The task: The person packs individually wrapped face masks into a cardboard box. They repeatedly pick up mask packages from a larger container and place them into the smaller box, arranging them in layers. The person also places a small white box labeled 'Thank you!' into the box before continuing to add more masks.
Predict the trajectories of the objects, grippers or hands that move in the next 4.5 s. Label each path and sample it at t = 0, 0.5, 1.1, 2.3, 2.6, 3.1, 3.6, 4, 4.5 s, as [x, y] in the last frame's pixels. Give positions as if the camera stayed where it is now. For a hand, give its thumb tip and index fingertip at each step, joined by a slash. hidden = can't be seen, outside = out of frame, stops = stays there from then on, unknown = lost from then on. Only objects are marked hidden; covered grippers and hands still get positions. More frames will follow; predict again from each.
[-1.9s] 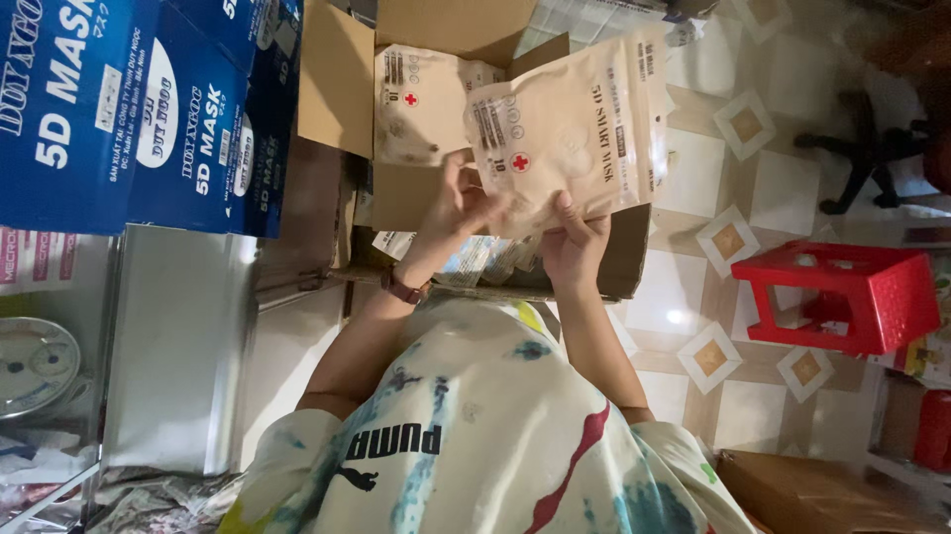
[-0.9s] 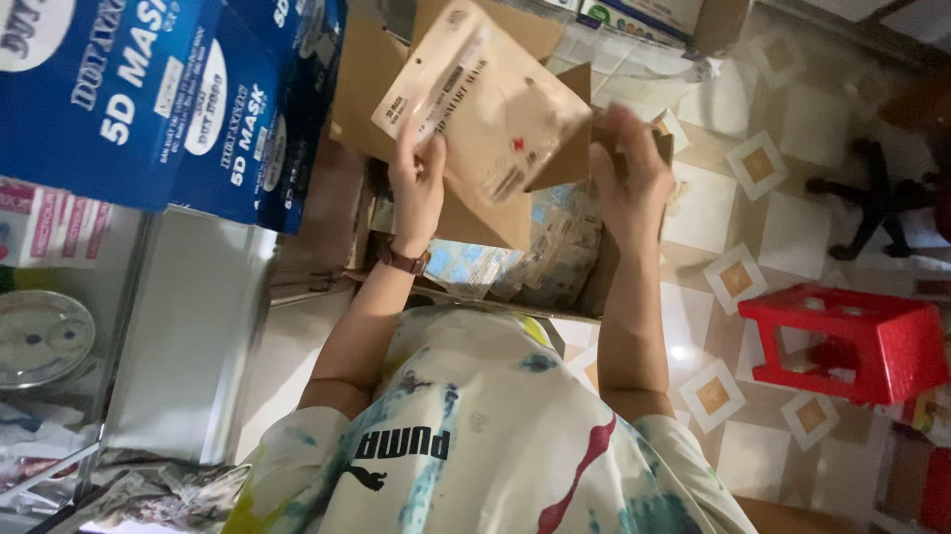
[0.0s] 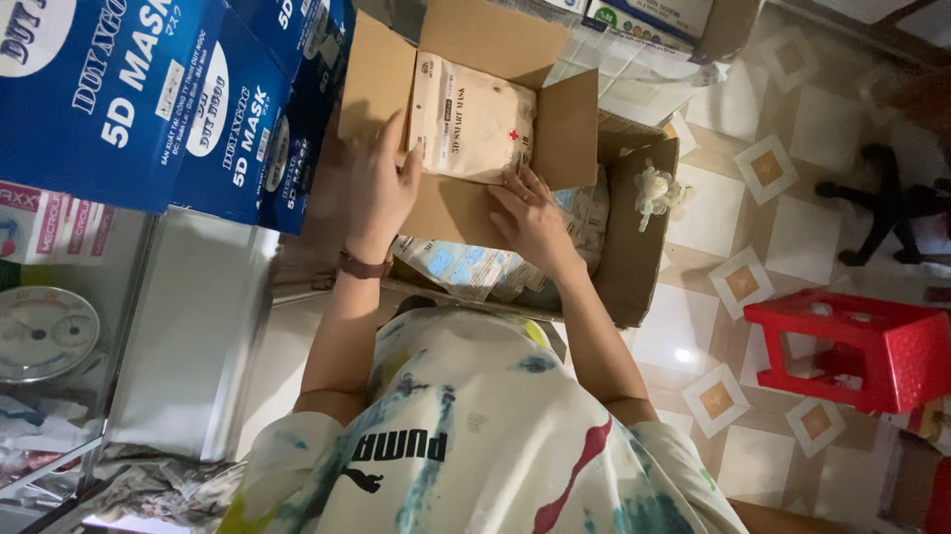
blue and white 'Thank you!' mask box: [473, 131] [473, 131] [466, 132] [477, 141] [474, 135] [484, 133] [487, 138] [513, 157] outside
left hand: [428, 148]/[411, 111] [386, 123]/[367, 90] [482, 175]/[462, 101] [460, 142]/[458, 52] [450, 137]/[425, 32] [435, 76]/[428, 69] [423, 101]/[412, 90] [433, 152]/[411, 130] outside
right hand: [497, 216]/[494, 187] [586, 186]/[616, 156] [509, 189]/[522, 153] [574, 140]/[538, 130] [519, 176]/[539, 140] [526, 182]/[545, 155] [529, 184]/[528, 181] [555, 199]/[551, 168] outside

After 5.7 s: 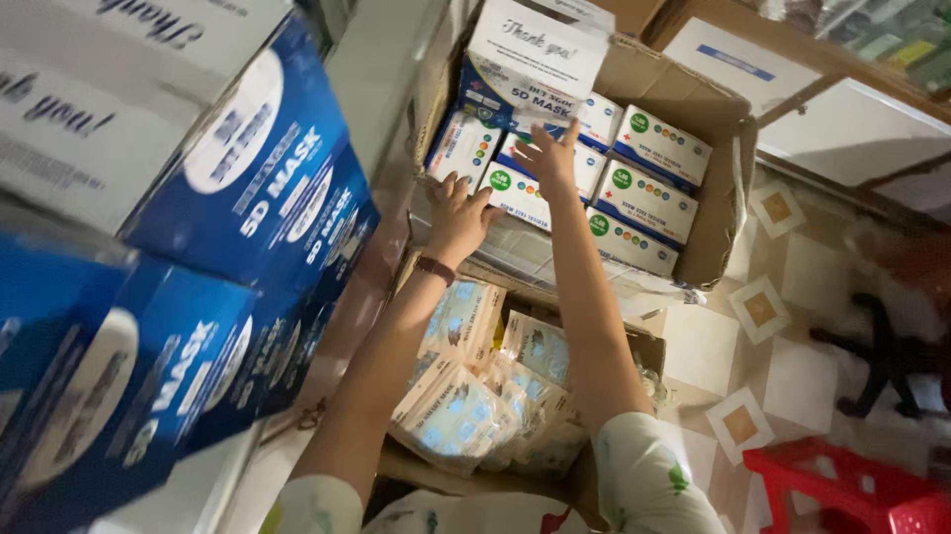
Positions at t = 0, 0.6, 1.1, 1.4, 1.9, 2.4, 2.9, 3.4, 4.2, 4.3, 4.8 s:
blue and white 'Thank you!' mask box: hidden outside [3, 320] outside [465, 300] [517, 336] [517, 349] [517, 348] [502, 366] [499, 371] [518, 389]
left hand: [498, 210]/[489, 193] [367, 338]/[357, 320] outside outside [381, 444]/[328, 530] [475, 458]/[454, 396] [469, 399]/[471, 366] [491, 420]/[481, 372] [417, 363]/[429, 351] [409, 360]/[423, 340] [492, 305]/[500, 297]
right hand: [538, 131]/[579, 124] [418, 244]/[414, 211] [161, 234]/[145, 232] [176, 210]/[135, 201] [551, 263]/[507, 235] [598, 398]/[588, 371] [573, 415]/[576, 395] [536, 424]/[558, 389] [584, 449]/[571, 430] [566, 457]/[584, 429] [523, 441]/[578, 404]

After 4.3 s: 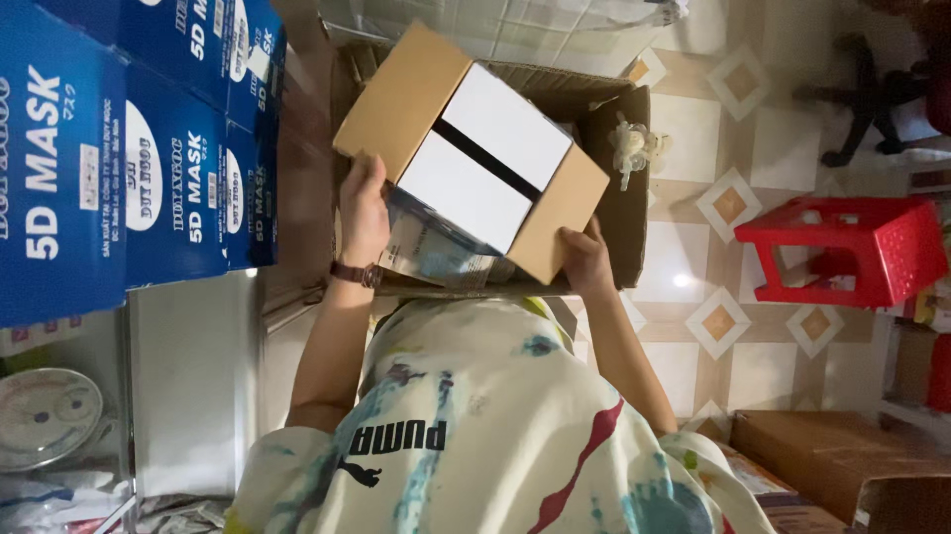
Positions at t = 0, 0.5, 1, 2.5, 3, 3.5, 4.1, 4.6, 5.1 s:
blue and white 'Thank you!' mask box: [478, 163] [505, 181] [509, 177] [539, 174] [579, 197] [591, 218] [582, 229] stops
mask pack with blue heart: [438, 252] [438, 252] [438, 252] [438, 252] [438, 252] [438, 252] [434, 228] [404, 195] [591, 147]
left hand: [373, 160]/[384, 142] [448, 80]/[457, 76] [523, 193]/[516, 188] [428, 208]/[431, 162] [468, 256]/[472, 204] [483, 279]/[502, 225] [419, 214]/[401, 186] [402, 190]/[402, 189] [586, 243]/[592, 218]
right hand: [568, 228]/[580, 200] [522, 225]/[570, 168] [551, 212]/[573, 166] [636, 210]/[634, 199] [656, 247]/[654, 244] [661, 268]/[664, 259] [692, 239]/[707, 218] [549, 244]/[546, 205] [607, 250]/[619, 179]

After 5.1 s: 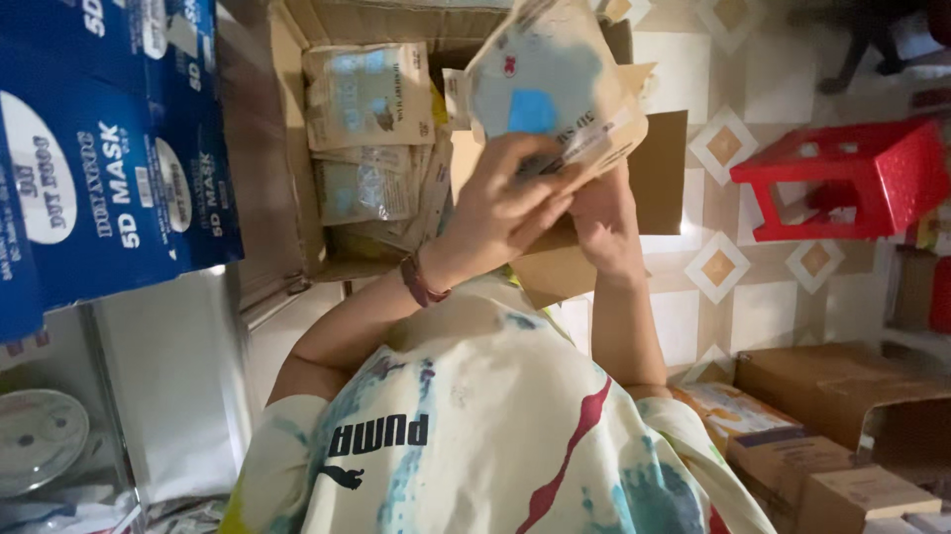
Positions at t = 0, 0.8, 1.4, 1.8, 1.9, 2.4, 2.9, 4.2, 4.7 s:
blue and white 'Thank you!' mask box: [572, 208] [526, 191] [553, 186] stops
mask pack with blue heart: [553, 92] [671, 151] [564, 182] [546, 181] stops
mask pack with blue heart: [369, 96] [369, 96] [369, 96] [369, 96] [369, 96] [369, 96] [369, 96] [350, 61] [440, 73]
left hand: [562, 204]/[565, 175] [428, 182]/[399, 114] [455, 182]/[427, 119] [457, 183]/[432, 123] [458, 183]/[434, 123] [454, 182]/[428, 122] [449, 174]/[427, 111] [337, 102]/[339, 93] [362, 121]/[380, 106]
right hand: [586, 210]/[595, 127] [697, 175]/[700, 153] [586, 176]/[579, 158] [565, 174]/[557, 160] [564, 177]/[555, 160] [608, 164]/[612, 130] [660, 201]/[694, 162] [606, 180]/[611, 153] [580, 176]/[629, 112]

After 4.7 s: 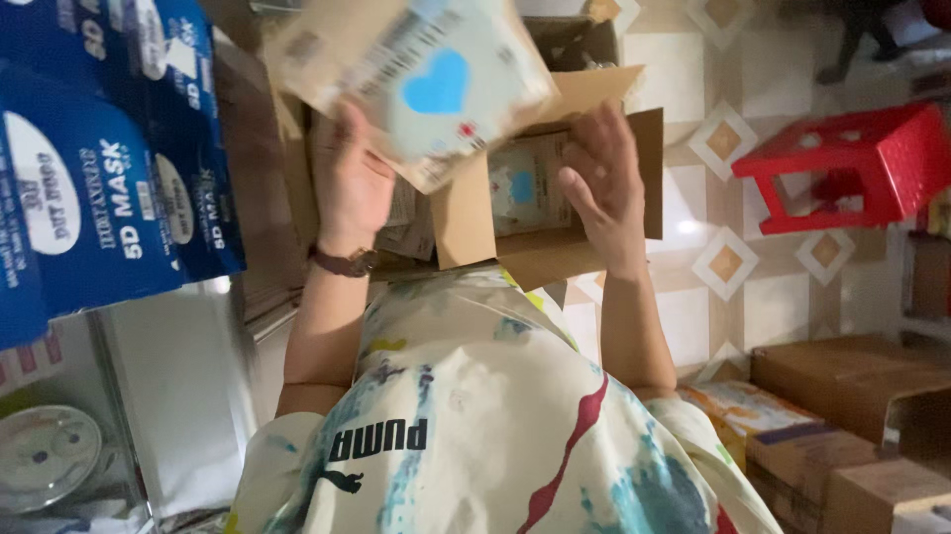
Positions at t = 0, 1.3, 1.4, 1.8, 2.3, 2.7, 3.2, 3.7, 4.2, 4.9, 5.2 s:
mask pack with blue heart: [423, 77] [545, 182] [533, 187] [531, 180] stops
mask pack with blue heart: [365, 114] [365, 114] [365, 114] [365, 114] [365, 114] [365, 114] [356, 112] [365, 106] [422, 88] [597, 169] [594, 175]
left hand: [350, 128]/[368, 113] [442, 174]/[435, 132] [442, 175]/[435, 133] [442, 173]/[435, 131] [442, 168]/[436, 128] [443, 166]/[436, 124] [406, 128]/[366, 83] [374, 132]/[363, 103] [334, 98]/[347, 70] [521, 145]/[520, 110] [455, 163]/[435, 101]
right hand: [566, 170]/[608, 104] [552, 149]/[546, 144] [544, 159]/[536, 152] [556, 161]/[543, 134] [651, 151]/[651, 137] [677, 154]/[683, 139] [624, 148]/[618, 140] [599, 165]/[590, 157] [598, 159]/[602, 121] [635, 159]/[634, 137] [638, 172]/[637, 161]

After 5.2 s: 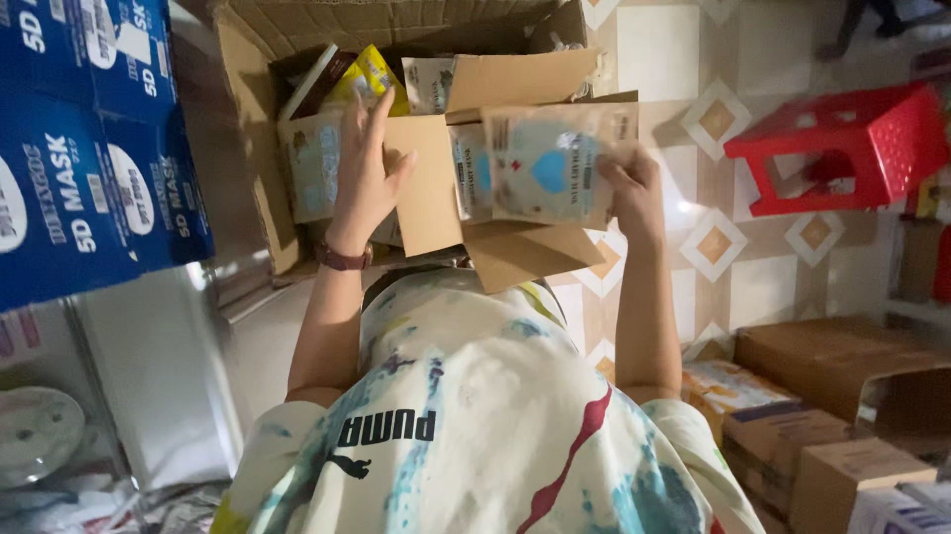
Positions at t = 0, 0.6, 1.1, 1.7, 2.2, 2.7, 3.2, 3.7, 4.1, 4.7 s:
mask pack with blue heart: [553, 166] [502, 167] [493, 168] [490, 177] stops
mask pack with blue heart: [318, 166] [318, 166] [318, 166] [318, 166] [287, 181] [79, 172] [377, 188] [525, 166] [467, 206] [474, 185]
left hand: [414, 154]/[388, 92] [405, 162]/[392, 110] [407, 160]/[395, 107] [357, 141]/[328, 94] [375, 176]/[346, 120] [226, 115]/[204, 63] [399, 155]/[403, 119] [464, 181]/[440, 114] [487, 186]/[520, 164] [478, 173]/[492, 151]
right hand: [601, 162]/[601, 151] [525, 158]/[523, 149] [510, 201]/[508, 168] [484, 193]/[486, 164] [483, 199]/[482, 173] [485, 207]/[483, 180] [543, 205]/[518, 161] [575, 188]/[590, 180] [531, 190]/[527, 170] [543, 159]/[549, 135]

